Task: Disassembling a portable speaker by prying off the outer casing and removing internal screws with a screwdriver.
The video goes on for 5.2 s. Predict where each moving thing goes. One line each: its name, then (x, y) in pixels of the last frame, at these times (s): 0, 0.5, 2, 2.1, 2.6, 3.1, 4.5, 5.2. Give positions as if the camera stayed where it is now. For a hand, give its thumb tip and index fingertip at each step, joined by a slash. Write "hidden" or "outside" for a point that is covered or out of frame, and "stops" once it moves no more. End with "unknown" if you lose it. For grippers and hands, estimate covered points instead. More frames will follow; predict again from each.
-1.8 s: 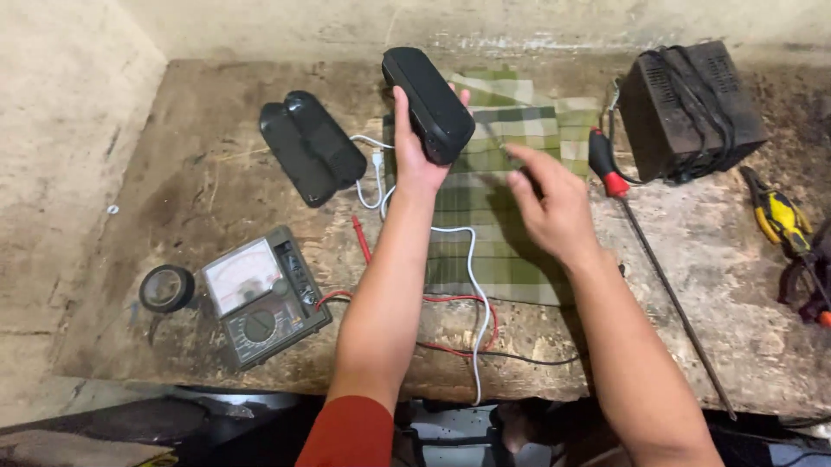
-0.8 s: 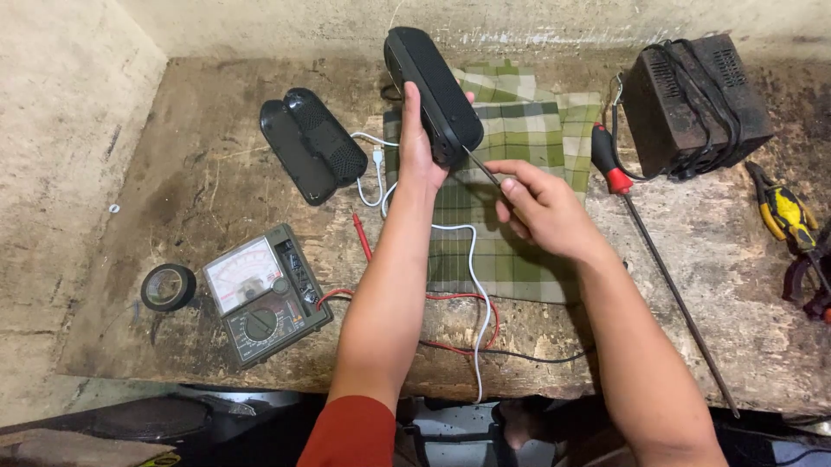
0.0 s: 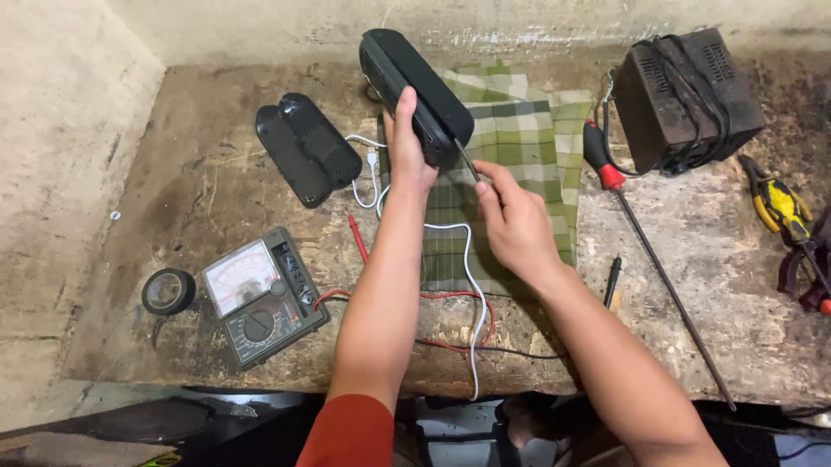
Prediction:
black portable speaker: (414, 99) (438, 99) (473, 112) (477, 122) (447, 97) (444, 114) (461, 97) (451, 100)
black speaker grille cover: (425, 90) (448, 87) (529, 75) (541, 80) (583, 80) (315, 137) (302, 150) (302, 150)
small yellow-handled screwdriver: (475, 173) (498, 159) (547, 195) stops
left hand: (411, 80)/(409, 83) (427, 91)/(442, 87) (496, 121)/(479, 97) (498, 124)/(484, 100) (416, 79)/(467, 85) (417, 130)/(428, 95) (436, 89)/(438, 68) (406, 84)/(462, 104)
right hand: (484, 186)/(469, 168) (507, 169)/(495, 147) (558, 125)/(557, 94) (571, 124)/(573, 95) (583, 127)/(581, 112) (322, 141)/(339, 120) (502, 114)/(476, 130) (489, 118)/(469, 137)

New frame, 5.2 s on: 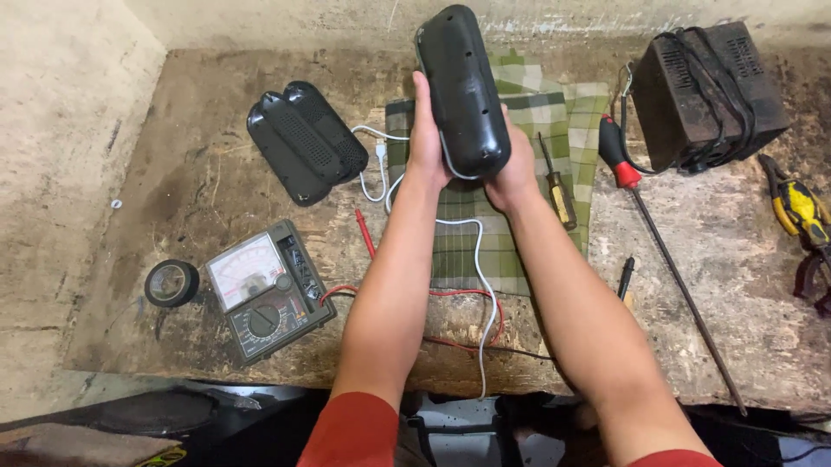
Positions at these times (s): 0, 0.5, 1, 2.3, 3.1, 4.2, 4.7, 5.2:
black portable speaker: (462, 91) (458, 90) (469, 108) (489, 116) (488, 117) (488, 119) stops
orange and black utility knife: outside outside outside (641, 120) (627, 99) hidden hidden hidden
left hand: (417, 73)/(475, 95) (433, 78)/(428, 64) (457, 82)/(474, 93) (507, 133)/(480, 82) (509, 127)/(483, 83) (485, 94)/(466, 83) (504, 119)/(464, 79) (485, 100)/(461, 96)
right hand: (500, 111)/(479, 130) (476, 125)/(473, 100) (516, 132)/(530, 90) (533, 107)/(536, 97) (522, 95)/(522, 91) (507, 147)/(514, 141) (516, 150)/(523, 140) (551, 134)/(562, 112)

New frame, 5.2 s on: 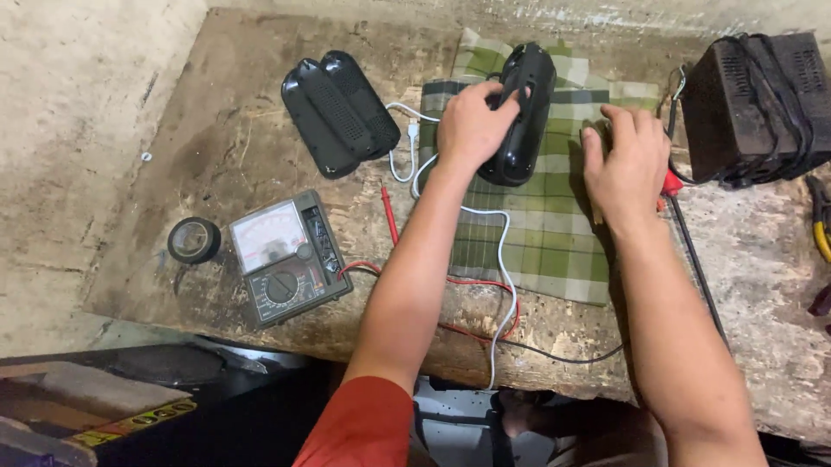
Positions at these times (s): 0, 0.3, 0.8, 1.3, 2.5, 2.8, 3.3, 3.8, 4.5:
orange and black utility knife: hidden (657, 201) (635, 177) stops
flat white USB cable: (505, 230) (505, 230) (503, 241) (772, 340) (762, 342) outside outside outside (776, 345)
white USB wall charger: hidden hidden outside outside outside outside outside outside (729, 180)
left hand: (528, 89)/(502, 83) (458, 78)/(458, 73) (444, 156)/(432, 150) (702, 373)/(712, 371) (753, 73)/(746, 63) outside outside outside (799, 212)/(754, 189)
right hand: (591, 132)/(606, 110) (603, 123)/(609, 109) (640, 260)/(636, 233) (827, 312)/(718, 262) outside outside outside outside (762, 231)/(761, 205)

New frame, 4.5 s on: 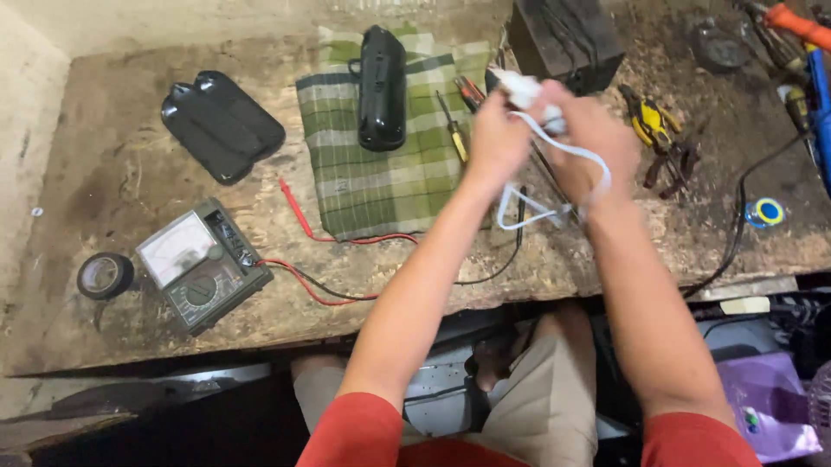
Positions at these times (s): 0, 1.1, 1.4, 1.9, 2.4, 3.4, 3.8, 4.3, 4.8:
flat white USB cable: (571, 195) (460, 164) (457, 158) (435, 157) (432, 152) (531, 240) (536, 231) (523, 209) (473, 157)
white USB wall charger: (518, 88) (456, 69) (443, 68) (426, 52) (428, 53) (784, 322) (760, 340) (747, 322) (715, 312)
thin off-white USB cable: hidden (489, 143) (482, 152) (582, 225) stops
left hand: (550, 93)/(534, 89) (434, 53)/(466, 56) (436, 52)/(456, 62) (415, 46)/(438, 30) (425, 52)/(439, 29) (394, 51)/(398, 69) (456, 67)/(429, 68) (473, 66)/(462, 68) (457, 92)/(462, 86)
right hand: (548, 118)/(540, 99) (489, 88)/(489, 80) (476, 80)/(478, 76) (466, 77)/(471, 97) (457, 65)/(459, 75) (757, 320)/(795, 320) (746, 344)/(771, 335) (747, 328)/(757, 318) (493, 136)/(485, 137)

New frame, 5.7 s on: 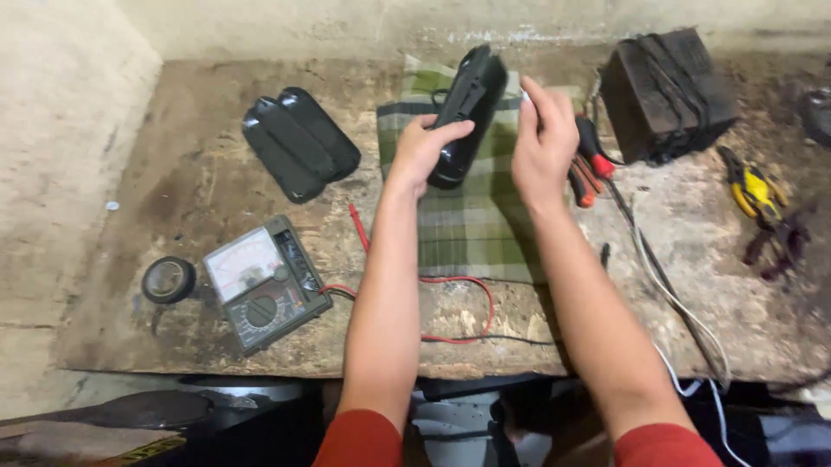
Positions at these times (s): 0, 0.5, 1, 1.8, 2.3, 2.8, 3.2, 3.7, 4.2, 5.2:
black portable speaker: (466, 115) (492, 80) (488, 102) (492, 105) (496, 107) (477, 99) (484, 95) (477, 94) (473, 94) (445, 102)
flat white USB cable: (675, 376) (669, 335) (675, 318) (671, 314) (668, 319) (591, 216) stops
left hand: (470, 127)/(449, 124) (497, 136)/(456, 86) (503, 139)/(466, 91) (501, 146)/(469, 91) (501, 148)/(468, 92) (496, 124)/(457, 93) (479, 100)/(465, 93) (462, 93)/(473, 87) (450, 94)/(465, 91) (396, 94)/(441, 69)
right hand: (529, 102)/(525, 81) (531, 112)/(529, 100) (529, 114)/(533, 104) (530, 112)/(535, 112) (526, 115)/(532, 114) (533, 126)/(528, 116) (494, 133)/(523, 100) (494, 145)/(506, 96) (495, 136)/(510, 131) (470, 155)/(501, 104)

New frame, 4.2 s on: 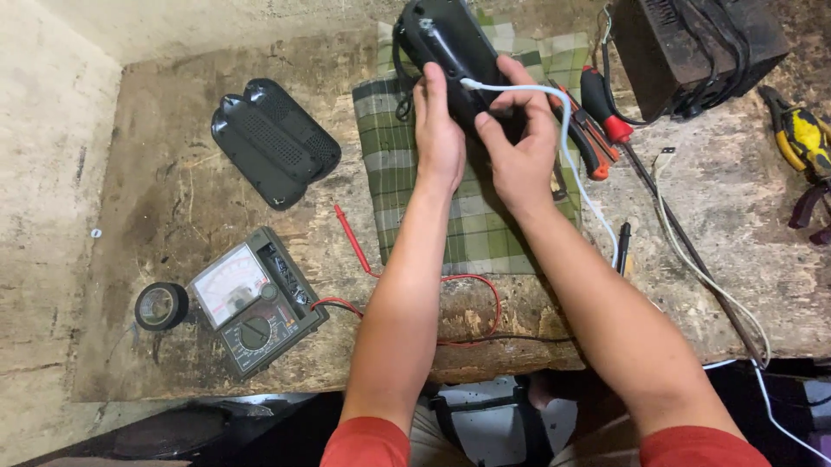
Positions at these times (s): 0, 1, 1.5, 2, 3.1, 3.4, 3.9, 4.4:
black portable speaker: (457, 62) (423, 79) (495, 68) (484, 77) (469, 79) (438, 87) (419, 92) (414, 91)
left hand: (425, 71)/(445, 62) (357, 84)/(410, 42) (425, 70)/(435, 38) (437, 80)/(417, 51) (432, 74)/(412, 40) (388, 69)/(442, 51) (366, 65)/(438, 64) (350, 68)/(429, 59)
right hand: (481, 118)/(497, 111) (453, 146)/(482, 82) (550, 81)/(483, 78) (524, 96)/(465, 98) (524, 91)/(456, 97) (505, 120)/(483, 98) (472, 145)/(471, 100) (460, 153)/(467, 99)

